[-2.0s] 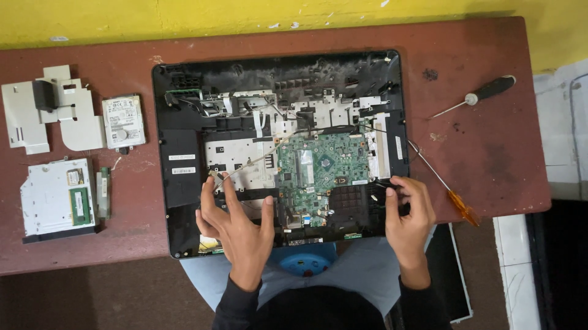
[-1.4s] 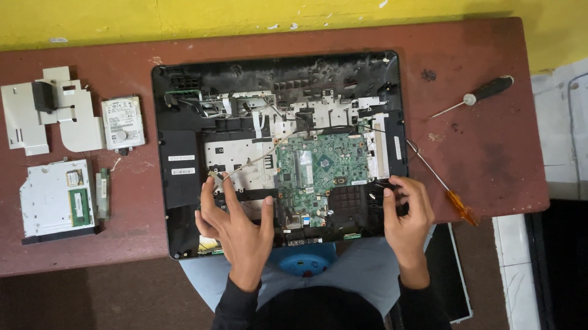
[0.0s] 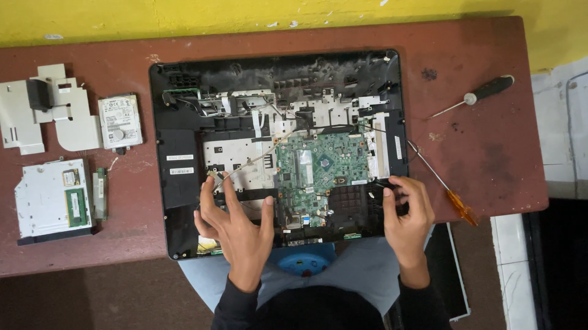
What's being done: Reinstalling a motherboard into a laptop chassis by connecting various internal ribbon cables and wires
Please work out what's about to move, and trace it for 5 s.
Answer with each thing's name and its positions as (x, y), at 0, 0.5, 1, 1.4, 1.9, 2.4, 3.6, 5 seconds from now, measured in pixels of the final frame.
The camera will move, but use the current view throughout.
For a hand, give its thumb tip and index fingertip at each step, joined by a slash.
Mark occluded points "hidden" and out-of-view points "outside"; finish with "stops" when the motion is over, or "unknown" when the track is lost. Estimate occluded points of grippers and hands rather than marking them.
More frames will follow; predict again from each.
grey display cable with connector: (258, 158) (258, 158) (259, 160) (259, 161) (261, 158) (272, 168) (276, 168) (264, 165)
thin black wire: (409, 140) (409, 140) (410, 142) (410, 141) (411, 140) (413, 131) (413, 133) (418, 151)
left hand: (269, 199)/(231, 179) (269, 199)/(229, 181) (268, 201)/(225, 182) (268, 200)/(226, 183) (268, 200)/(232, 183) (273, 201)/(259, 194) (271, 201)/(260, 210) (257, 205)/(221, 193)
right hand: (389, 189)/(391, 180) (392, 187)/(393, 180) (396, 188)/(397, 180) (395, 188)/(396, 180) (397, 186)/(396, 179) (404, 185)/(408, 171) (392, 177)/(396, 170) (426, 187)/(450, 171)

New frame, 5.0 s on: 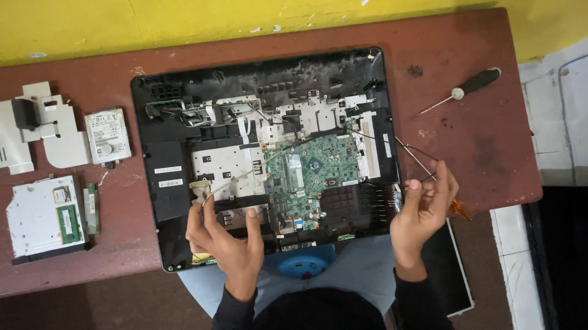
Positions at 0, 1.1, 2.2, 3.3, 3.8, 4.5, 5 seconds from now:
grey display cable with connector: (254, 170) (290, 199) (251, 160) (254, 170) (251, 170) (249, 169) (250, 165)
thin black wire: (409, 147) (404, 121) stops
left hand: (249, 211)/(213, 200) (282, 255)/(255, 243) (212, 196)/(213, 182) (210, 205)/(218, 199) (208, 207)/(217, 197) (214, 209)/(215, 199) (210, 216)/(206, 198)
right hand: (419, 182)/(441, 165) (393, 176)/(403, 157) (388, 171)/(397, 150) (341, 166)/(340, 139) (317, 154)/(309, 131) (335, 182)/(338, 145) (356, 231)/(370, 203)

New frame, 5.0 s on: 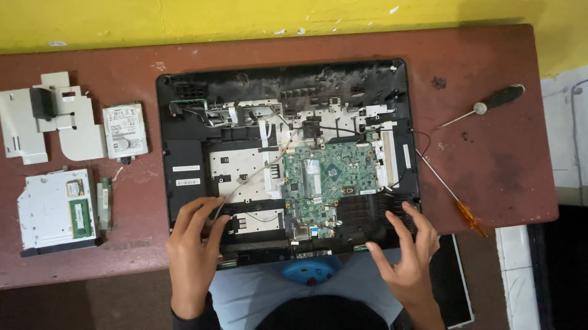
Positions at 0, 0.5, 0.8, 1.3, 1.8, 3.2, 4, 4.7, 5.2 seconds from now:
grey display cable with connector: (265, 168) (262, 176) (270, 183) (272, 185) (270, 193) stops
silver coin cell battery: (123, 144) (123, 144) (123, 144) (123, 144) (123, 144) (123, 144) (123, 151) (344, 157) (354, 179)
left hand: (224, 219)/(221, 200) (205, 221)/(209, 212) (225, 233)/(229, 225) (234, 226)/(229, 206) (222, 204)/(214, 187) (132, 232)/(142, 230) (137, 229)/(143, 228) (152, 223)/(156, 220) (232, 238)/(227, 231)
right hand: (371, 242)/(387, 214) (366, 240)/(380, 211) (365, 238)/(379, 211) (365, 237)/(379, 210) (367, 235)/(375, 216) (177, 223)/(169, 197) (128, 152)/(118, 149) (349, 157)/(346, 156) (355, 180)/(355, 180)

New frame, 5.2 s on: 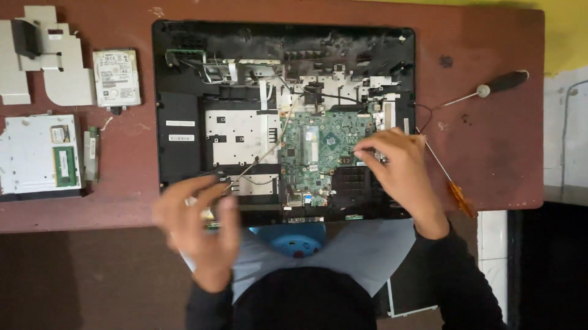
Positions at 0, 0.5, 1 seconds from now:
silver coin cell battery: (355, 151) (342, 157) (344, 158)
left hand: (226, 195)/(221, 189) (333, 189)/(327, 167) (346, 190)/(342, 161)

